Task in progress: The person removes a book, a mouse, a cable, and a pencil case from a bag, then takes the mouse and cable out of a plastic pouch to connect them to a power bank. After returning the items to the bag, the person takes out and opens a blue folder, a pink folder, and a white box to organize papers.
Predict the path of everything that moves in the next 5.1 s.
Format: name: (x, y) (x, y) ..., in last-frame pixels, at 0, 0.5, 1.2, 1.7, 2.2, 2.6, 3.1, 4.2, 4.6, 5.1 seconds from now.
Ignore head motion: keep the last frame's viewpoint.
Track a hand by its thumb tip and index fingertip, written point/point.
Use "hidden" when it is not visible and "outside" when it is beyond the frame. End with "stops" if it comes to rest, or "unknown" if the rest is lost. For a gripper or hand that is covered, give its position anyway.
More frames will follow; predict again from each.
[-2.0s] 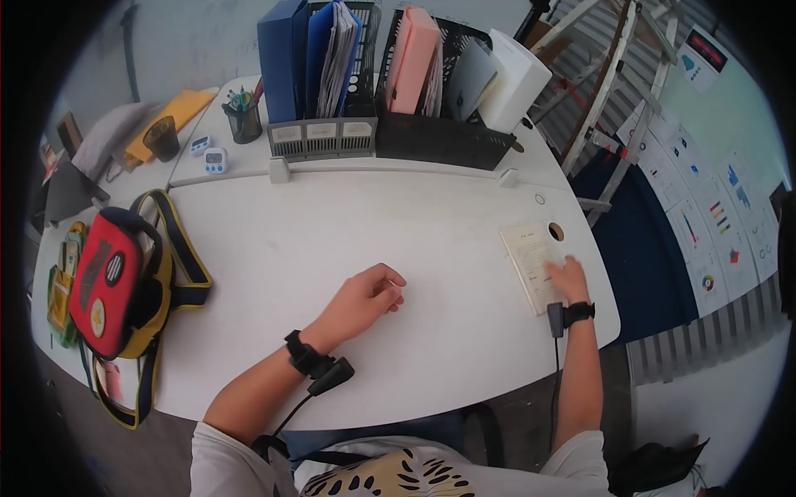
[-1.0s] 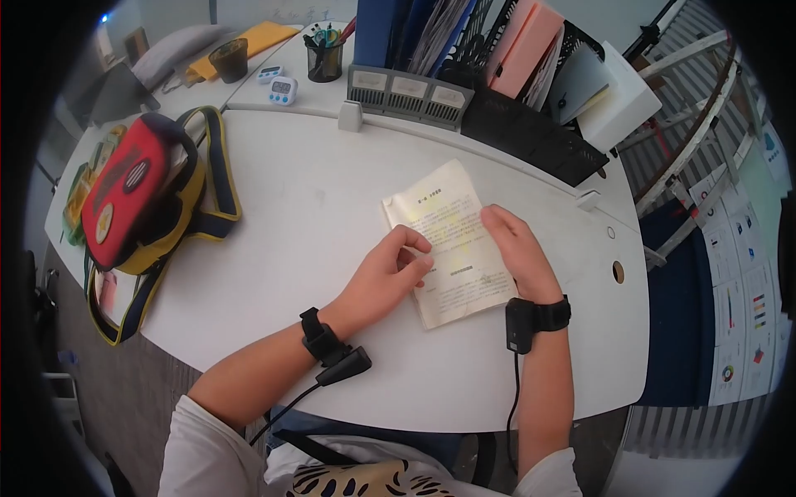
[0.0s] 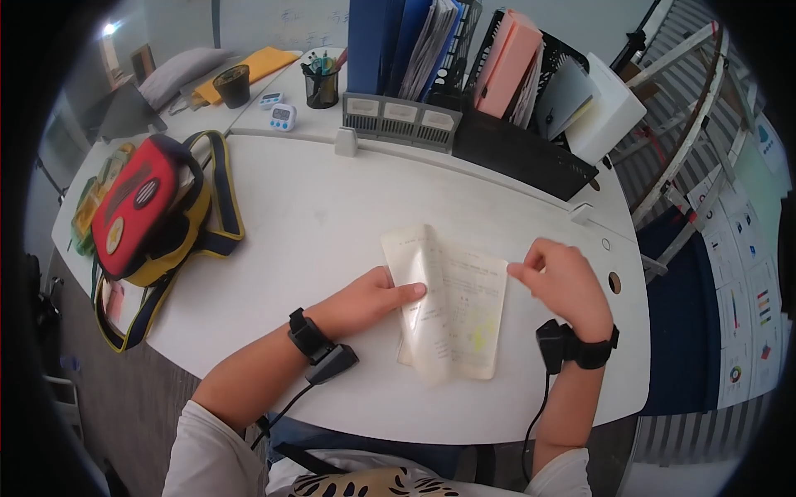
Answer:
worn paperback book: (450, 304) (423, 310) (421, 309) (420, 309) (421, 311) (421, 312) (427, 315) (417, 304) (413, 303) (405, 290)
clear plastic book cover: (404, 282) (394, 283) (392, 273) (383, 269) (369, 264) (355, 269) (348, 273) (367, 261) stops
left hand: (424, 286)/(430, 287) (396, 256)/(400, 251) (383, 240)/(376, 251) (372, 230)/(368, 242) (356, 229)/(356, 237) (358, 229)/(355, 239) (342, 223)/(338, 232) (279, 221)/(276, 204) (385, 276)/(380, 245) (374, 272)/(369, 232)
right hand: (514, 281)/(526, 274) (450, 248)/(445, 243) (455, 245)/(454, 245) (451, 252)/(450, 245) (447, 246)/(446, 247) (447, 252)/(446, 238) (459, 236)/(445, 235) (497, 252)/(497, 257) (473, 265)/(478, 274) (461, 262)/(461, 263)

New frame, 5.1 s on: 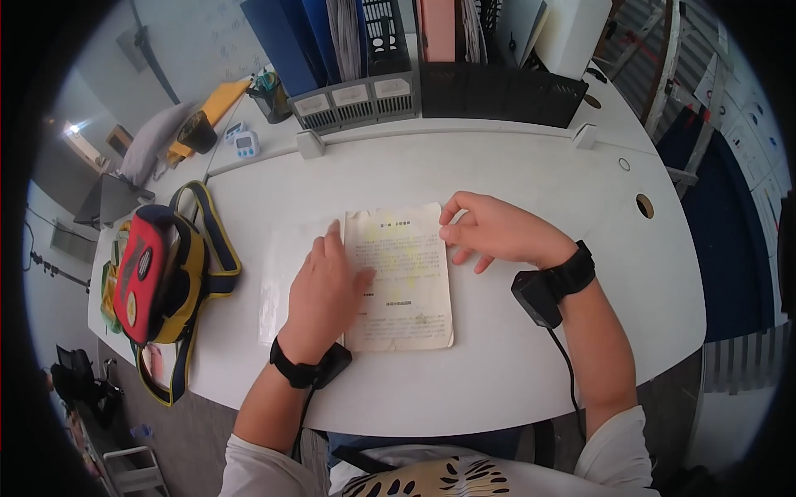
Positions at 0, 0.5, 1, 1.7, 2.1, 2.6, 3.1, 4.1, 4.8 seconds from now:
worn paperback book: (398, 278) (376, 249) (372, 249) (303, 217) (370, 248) (442, 199) (426, 237) (421, 241) (408, 238)
clear plastic book cover: (292, 276) (292, 276) (276, 269) (405, 253) (437, 267) (437, 267) (437, 267) (437, 267) (292, 277)
left hand: (362, 268)/(343, 229) (326, 223)/(330, 211) (329, 220)/(336, 211) (250, 204)/(276, 186) (329, 222)/(334, 211) (382, 283)/(378, 247) (370, 277)/(372, 235) (369, 275)/(375, 240) (361, 286)/(364, 260)
right hand: (444, 233)/(451, 233) (432, 220)/(416, 225) (423, 218)/(409, 232) (456, 209)/(467, 221) (424, 204)/(389, 217) (470, 174)/(453, 170) (443, 219)/(440, 211) (444, 214)/(459, 209) (369, 295)/(352, 254)

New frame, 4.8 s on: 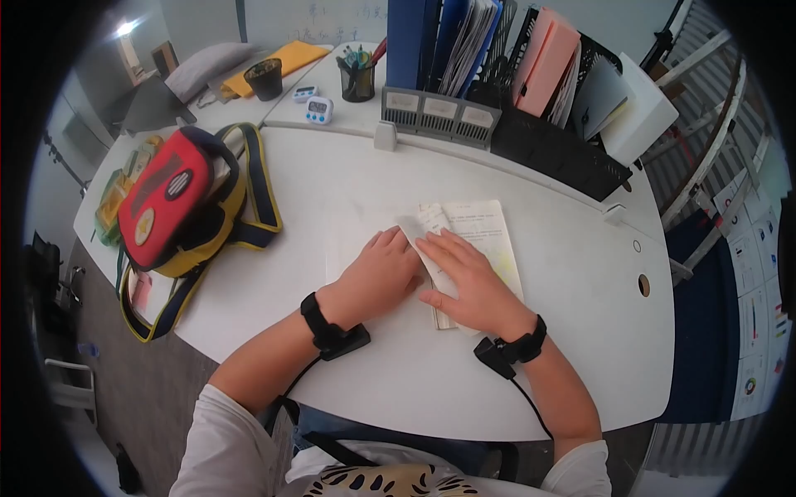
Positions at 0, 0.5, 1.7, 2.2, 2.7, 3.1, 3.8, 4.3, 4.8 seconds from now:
worn paperback book: (470, 255) (473, 255) (458, 251) (455, 256) (448, 254) (436, 252) (419, 248) stops
clear plastic book cover: (354, 255) (366, 250) (346, 251) (347, 242) (340, 241) (331, 242) stops
left hand: (403, 284)/(412, 260) (385, 298)/(403, 261) (385, 285)/(387, 266) (391, 311)/(396, 305) (392, 312)/(395, 306) (388, 312)/(389, 306) (386, 311)/(385, 305) (378, 313)/(377, 307) (380, 317)/(378, 311)
right hand: (423, 294)/(418, 253) (405, 290)/(412, 251) (406, 268)/(402, 248) (401, 277)/(393, 242) (404, 287)/(392, 257) (398, 288)/(386, 266) (395, 294)/(387, 283) (393, 300)/(379, 290) (392, 298)/(381, 287)

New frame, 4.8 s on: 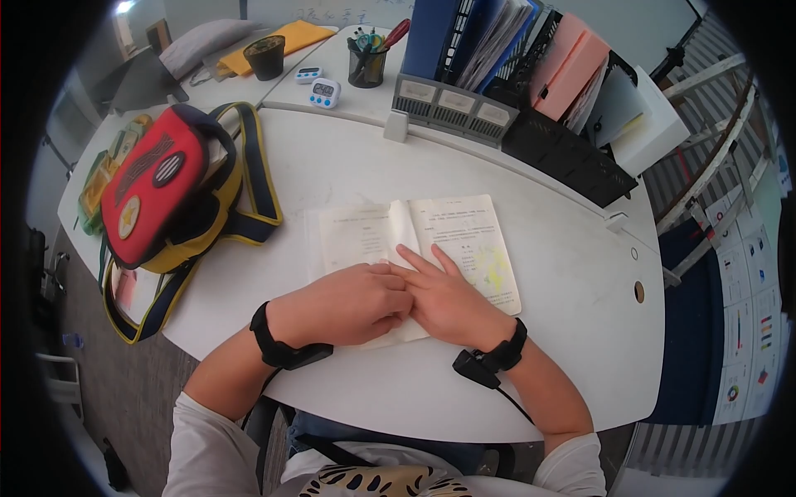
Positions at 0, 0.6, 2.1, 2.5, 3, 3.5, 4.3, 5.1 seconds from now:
worn paperback book: (429, 248) (426, 270) (452, 272) (428, 274) (426, 271) (421, 270) (434, 265) (449, 269)
clear plastic book cover: (346, 245) (359, 280) (481, 273) (505, 294) (498, 309) (489, 292) (501, 301) (529, 294)
left hand: (394, 323)/(393, 317) (348, 228)/(337, 203) (449, 250)/(464, 256) (413, 205)/(429, 223) (415, 256)/(408, 197) (414, 263)/(408, 214) (461, 308)/(484, 271) (490, 296)/(506, 264)
right hand: (404, 302)/(391, 289) (461, 251)/(455, 226) (504, 232)/(481, 249) (509, 233)/(503, 246) (497, 261)/(517, 234) (501, 291)/(505, 240) (507, 286)/(505, 276) (511, 319)/(515, 307)

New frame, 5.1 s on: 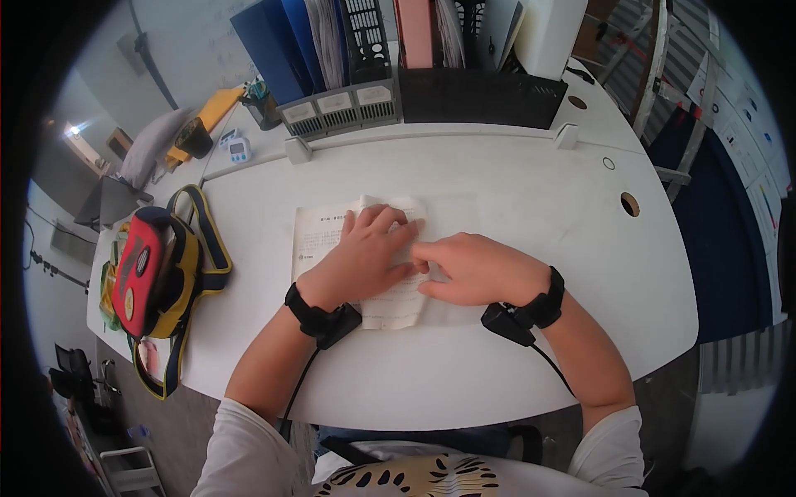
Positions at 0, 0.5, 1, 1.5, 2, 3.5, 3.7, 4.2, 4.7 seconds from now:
worn paperback book: (354, 258) (355, 260) (360, 261) (369, 259) (371, 261) (389, 260) (385, 259) (396, 257) (334, 260)
clear plastic book cover: (448, 255) (447, 247) (451, 244) (463, 265) (467, 262) (464, 255) (462, 252) (464, 247) (334, 254)
left hand: (410, 270)/(418, 232) (407, 289)/(413, 240) (406, 281)/(411, 243) (411, 277)/(414, 242) (411, 281)/(419, 249) (415, 277)/(434, 247) (408, 272)/(428, 242) (388, 263)/(388, 217) (289, 232)/(288, 217)
right hand: (428, 288)/(433, 273) (436, 302)/(437, 284) (433, 300)/(436, 282) (459, 242)/(454, 212) (460, 214)/(473, 185) (470, 182)/(482, 172) (474, 178)/(478, 173) (490, 159)/(466, 191) (369, 294)/(367, 267)

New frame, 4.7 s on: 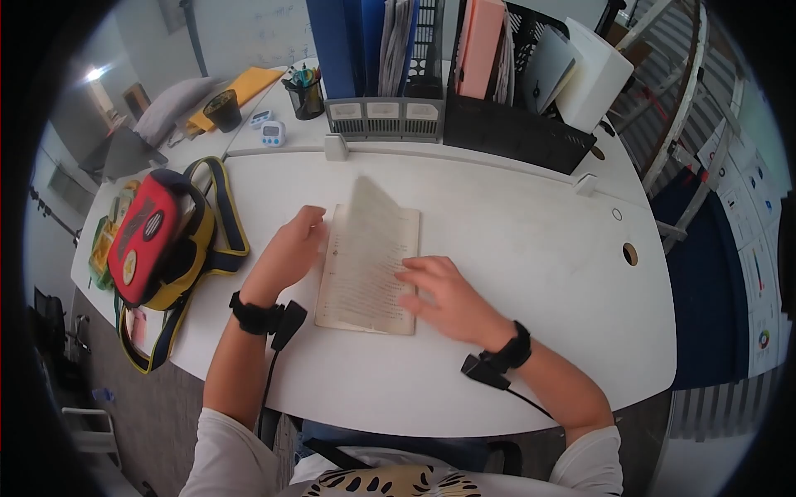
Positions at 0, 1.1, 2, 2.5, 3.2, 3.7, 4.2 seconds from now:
worn paperback book: (369, 265) (357, 261) (371, 269) (156, 232) (170, 226) hidden hidden
clear plastic book cover: (369, 258) (349, 261) (366, 269) (156, 232) hidden hidden hidden
blue box file: (333, 48) (333, 48) (333, 48) (333, 48) (333, 48) (333, 48) (335, 31)
left hand: (324, 228)/(323, 213) (335, 240)/(345, 217) (149, 268)/(138, 245) (92, 210)/(92, 205) (126, 254)/(122, 240) (224, 339)/(217, 320) (262, 366)/(258, 363)
right hand: (402, 302)/(398, 276) (380, 342)/(382, 276) (419, 259)/(408, 250) (170, 239)/(168, 243) (166, 221)/(173, 229) (236, 100)/(251, 77) (301, 23)/outside

